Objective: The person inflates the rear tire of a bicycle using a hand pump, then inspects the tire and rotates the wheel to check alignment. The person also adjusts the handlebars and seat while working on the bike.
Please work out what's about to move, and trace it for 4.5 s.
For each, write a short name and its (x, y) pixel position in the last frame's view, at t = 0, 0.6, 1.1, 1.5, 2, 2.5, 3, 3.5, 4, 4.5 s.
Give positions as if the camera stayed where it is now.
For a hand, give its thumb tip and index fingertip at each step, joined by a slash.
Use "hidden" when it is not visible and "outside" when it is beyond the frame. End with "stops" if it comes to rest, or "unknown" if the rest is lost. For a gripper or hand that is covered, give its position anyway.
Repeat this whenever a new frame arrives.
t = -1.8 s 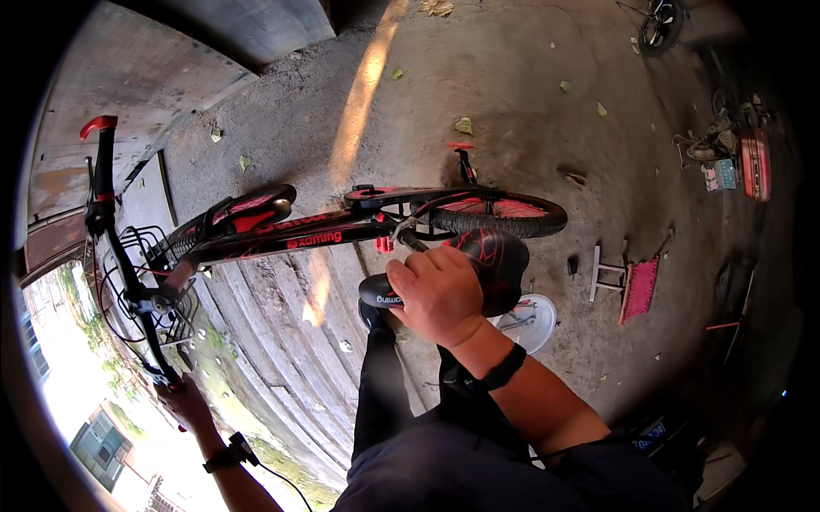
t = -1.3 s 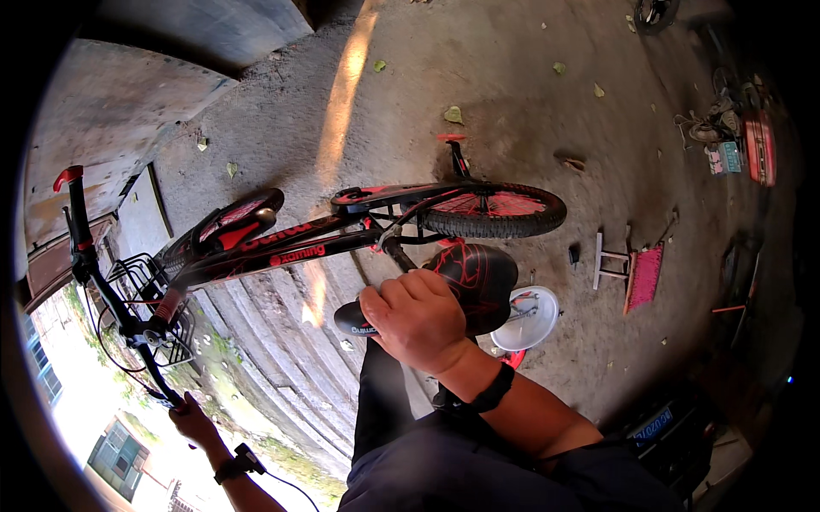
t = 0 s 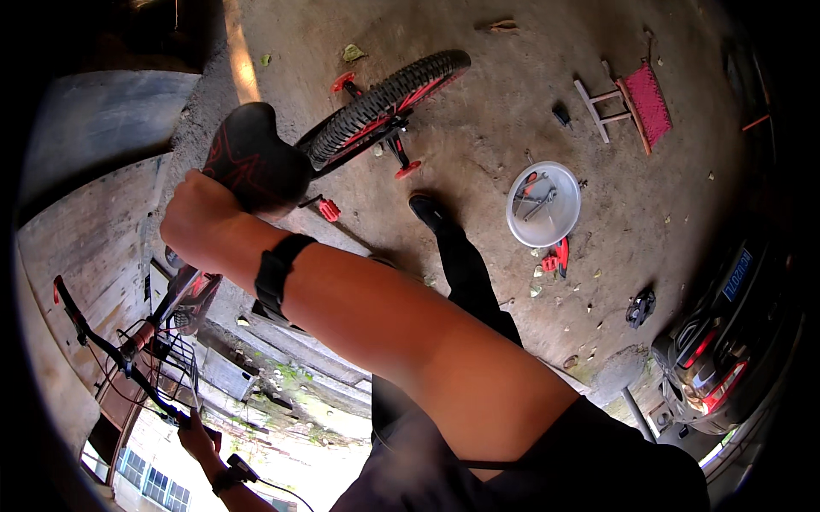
black and red bicycle with wire basket: (237, 211) (238, 205) (238, 203) (240, 201) (242, 201) (243, 212) (252, 214) stops
left hand: (190, 409)/(190, 417) (181, 405)/(182, 413) (185, 404)/(176, 404) (183, 403)/(186, 412) (184, 402)/(173, 405) (188, 407)/(182, 411) (188, 407)/(174, 414) (188, 409)/(169, 417) (187, 407)/(168, 424) (187, 407)/(166, 424)

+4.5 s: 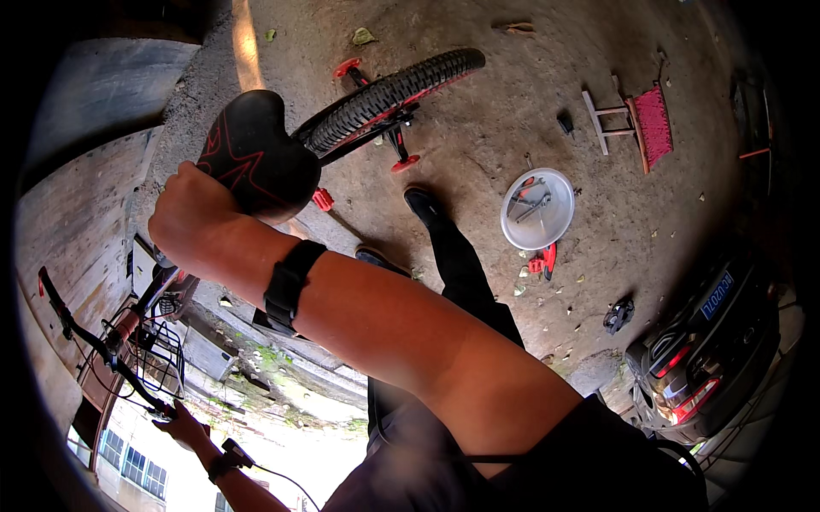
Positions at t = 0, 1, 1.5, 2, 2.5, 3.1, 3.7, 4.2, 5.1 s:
black and red bicycle with wire basket: (243, 202) (243, 201) (243, 202) (244, 203) (178, 269) (174, 316) (181, 308) (154, 359) (154, 372)
left hand: (172, 400)/(152, 418) (173, 396)/(153, 415) (172, 398)/(154, 406) (171, 396)/(150, 417) (195, 393)/(171, 418) (216, 395)/(200, 409) (201, 409)/(203, 395) (202, 408)/(205, 394) (197, 404)/(200, 397)
right hand: (187, 242)/(189, 237) (185, 238)/(187, 233) (186, 241)/(188, 235) (188, 246)/(186, 234) (226, 240)/(209, 225) (280, 203)/(255, 182) (305, 202)/(282, 162) (205, 379)/(183, 345) (185, 398)/(190, 393)

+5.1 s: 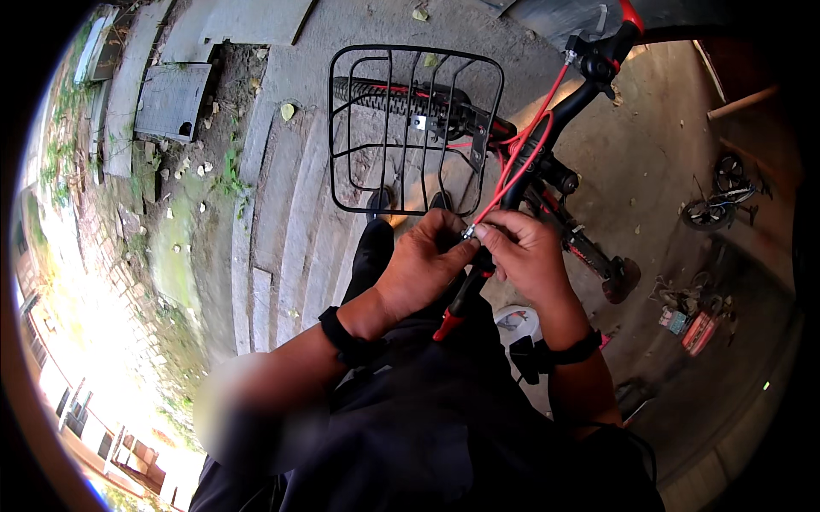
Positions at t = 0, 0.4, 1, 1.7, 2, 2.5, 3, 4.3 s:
left hand: (473, 244)/(462, 235) (474, 247)/(468, 238) (470, 246)/(460, 243) (476, 245)/(464, 242) (458, 235)/(465, 235) (472, 231)/(476, 239) (468, 230)/(459, 235) (464, 230)/(456, 230)
right hand: (481, 226)/(477, 225) (479, 226)/(477, 232) (477, 227)/(474, 228) (477, 226)/(476, 232) (481, 225)/(475, 226) (490, 244)/(509, 245) (479, 246)/(482, 249) (478, 244)/(477, 243)

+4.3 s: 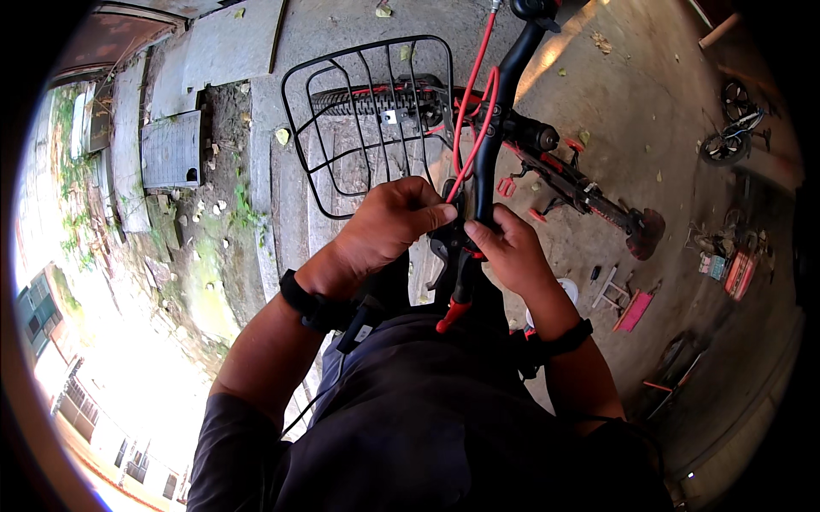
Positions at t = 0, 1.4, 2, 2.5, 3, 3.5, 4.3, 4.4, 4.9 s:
black and red bicycle with wire basket: (532, 151) (519, 155) (516, 153) (516, 153) (516, 151) (518, 152) (513, 154) stops
left hand: (447, 213)/(440, 216) (451, 219)/(453, 217) (453, 221)/(454, 223) (451, 217)/(462, 218) (459, 220)/(456, 221) (447, 213)/(461, 213) (446, 218)/(463, 219) (447, 220)/(463, 220) (461, 239)/(466, 226)
right hand: (469, 224)/(470, 224) (460, 196)/(471, 200) (461, 185)/(467, 193) (461, 187)/(470, 200) (460, 193)/(471, 204) (461, 194)/(471, 203) (462, 195)/(471, 204) (462, 196)/(472, 203) (452, 198)/(460, 200)

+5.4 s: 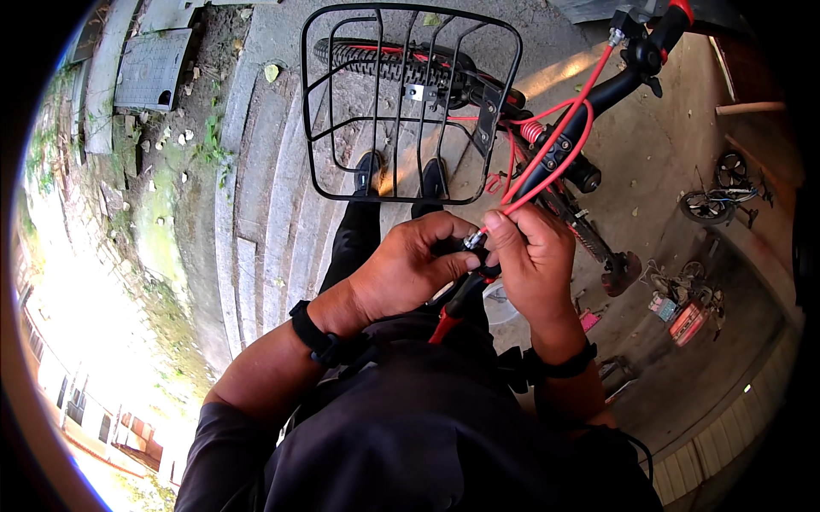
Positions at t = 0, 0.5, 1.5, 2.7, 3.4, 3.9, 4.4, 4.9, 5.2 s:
left hand: (473, 263)/(476, 244) (477, 265)/(478, 244) (467, 239)/(477, 238) (473, 244)/(476, 242) (474, 247)/(476, 243) (473, 249)/(472, 238) (473, 254)/(470, 242) (471, 238)/(480, 237) (475, 236)/(480, 239)

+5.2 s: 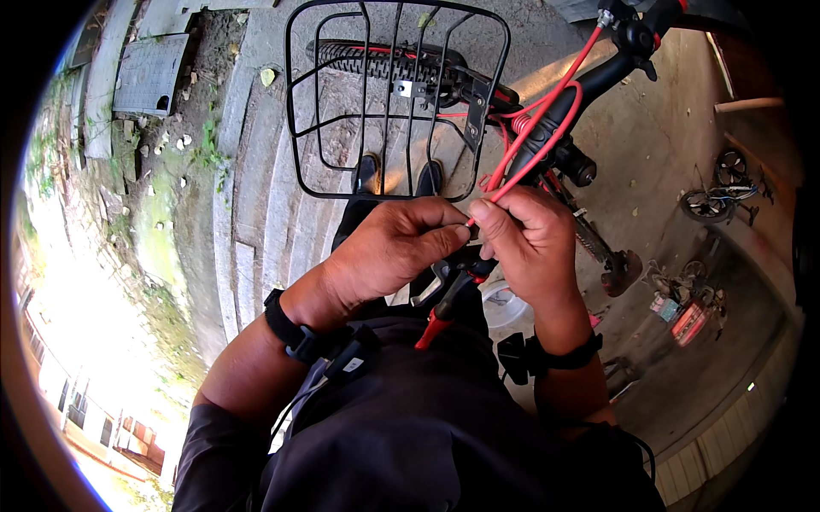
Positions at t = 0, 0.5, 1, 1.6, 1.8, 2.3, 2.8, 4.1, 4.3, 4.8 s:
left hand: (463, 233)/(469, 236) (464, 233)/(462, 239) (464, 236)/(462, 233) (465, 234)/(462, 233) (462, 238)/(464, 236) (462, 235)/(467, 234) (456, 234)/(465, 234) (445, 231)/(457, 226) (455, 240)/(458, 232) (454, 231)/(457, 231)

